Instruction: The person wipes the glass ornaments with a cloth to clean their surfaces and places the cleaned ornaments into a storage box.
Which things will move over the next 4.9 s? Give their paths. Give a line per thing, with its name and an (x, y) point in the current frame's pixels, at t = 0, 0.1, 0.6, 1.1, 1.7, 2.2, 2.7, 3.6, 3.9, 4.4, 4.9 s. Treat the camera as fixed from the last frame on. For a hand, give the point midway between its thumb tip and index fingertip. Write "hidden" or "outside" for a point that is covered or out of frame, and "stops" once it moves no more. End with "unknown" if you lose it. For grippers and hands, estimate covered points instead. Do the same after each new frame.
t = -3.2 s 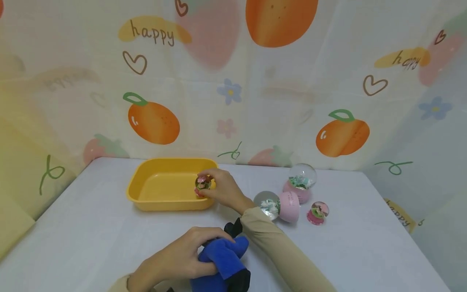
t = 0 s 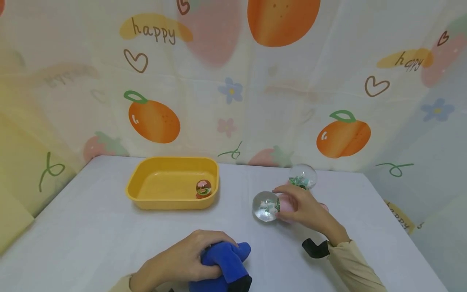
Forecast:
large snow globe with light pink base: (275, 207) (275, 206) (274, 206) (274, 207) (268, 205) (260, 213) (250, 222) (253, 222) (252, 220) (252, 222) (251, 227)
blue cleaning mitt with black trim: (222, 269) (221, 269) (221, 269) (221, 257) (220, 230) (220, 226) (225, 239) (224, 236) (222, 235) (222, 236) (218, 236)
left hand: (229, 258) (229, 258) (228, 258) (225, 240) (212, 214) (210, 207) (217, 215) (219, 218) (216, 217) (217, 217) (211, 213)
right hand: (270, 203) (271, 204) (273, 208) (273, 210) (266, 208) (256, 215) (247, 224) (247, 221) (248, 220) (246, 222) (245, 227)

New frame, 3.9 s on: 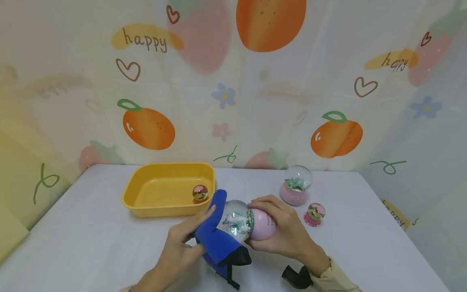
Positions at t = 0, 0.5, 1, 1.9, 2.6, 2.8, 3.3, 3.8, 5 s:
large snow globe with light pink base: (247, 222) (246, 224) (246, 229) (243, 231) (246, 222) (245, 224) (240, 229) (239, 232) (245, 220)
right hand: (243, 223) (242, 225) (241, 230) (240, 230) (242, 222) (240, 226) (235, 231) (236, 232) (243, 222)

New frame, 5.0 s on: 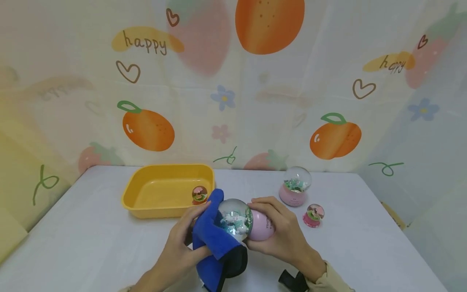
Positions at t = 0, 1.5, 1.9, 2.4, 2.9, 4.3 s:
large snow globe with light pink base: (244, 221) (235, 237) (238, 236) (244, 224) (242, 224) (236, 237)
left hand: (211, 221) (211, 229) (209, 220) (210, 220) (212, 227) (217, 229)
right hand: (242, 223) (231, 238) (233, 235) (240, 226) (238, 225) (230, 238)

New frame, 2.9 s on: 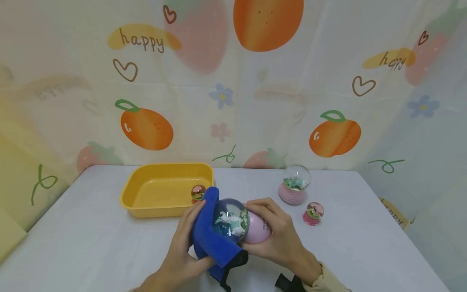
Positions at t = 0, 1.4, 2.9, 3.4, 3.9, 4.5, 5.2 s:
large snow globe with light pink base: (242, 223) (235, 236) (232, 245) (240, 228) (237, 226) (237, 222) (242, 216)
blue cleaning mitt with black trim: (213, 239) (214, 245) (198, 250) (210, 253) (214, 245) (216, 248) (213, 237)
left hand: (211, 226) (216, 229) (199, 229) (208, 225) (213, 223) (212, 227) (208, 216)
right hand: (237, 224) (230, 237) (228, 243) (238, 226) (234, 227) (234, 224) (242, 218)

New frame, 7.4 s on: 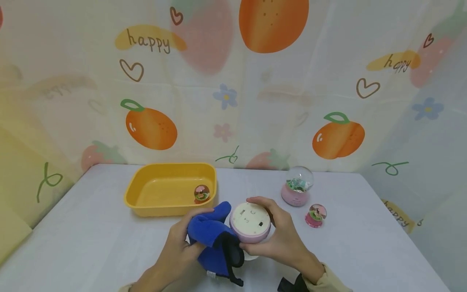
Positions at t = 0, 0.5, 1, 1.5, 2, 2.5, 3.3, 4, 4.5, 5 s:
large snow globe with light pink base: (250, 229) (246, 230) (244, 230) (243, 228) (244, 228) (245, 226) (243, 232) (244, 236) (245, 240) (246, 241)
blue cleaning mitt with black trim: (215, 241) (221, 244) (224, 246) (222, 244) (223, 244) (219, 237) (215, 241) (208, 242) (214, 247) (208, 246)
left hand: (208, 223) (214, 225) (219, 229) (216, 227) (218, 227) (211, 220) (214, 221) (204, 217) (214, 224) (207, 219)
right hand: (241, 221) (235, 226) (235, 223) (234, 235) (234, 233) (238, 233) (239, 235) (241, 237) (239, 240) (239, 241)

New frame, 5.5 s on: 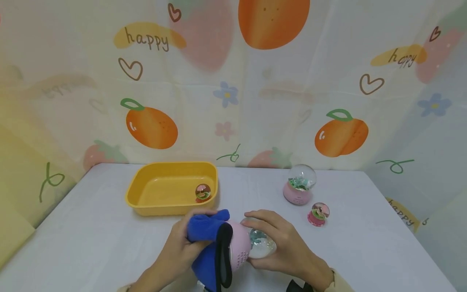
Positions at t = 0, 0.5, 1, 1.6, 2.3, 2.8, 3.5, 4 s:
large snow globe with light pink base: (247, 243) (249, 235) (249, 232) (252, 227) (250, 230) stops
blue cleaning mitt with black trim: (209, 247) (207, 241) (215, 243) (208, 238) (225, 244) (227, 246) (222, 245) (221, 244)
left hand: (211, 221) (204, 215) (214, 218) (202, 210) (221, 224) (221, 229) stops
right hand: (239, 240) (244, 233) (244, 232) (247, 225) (244, 229) (241, 234) (243, 235) (244, 231)

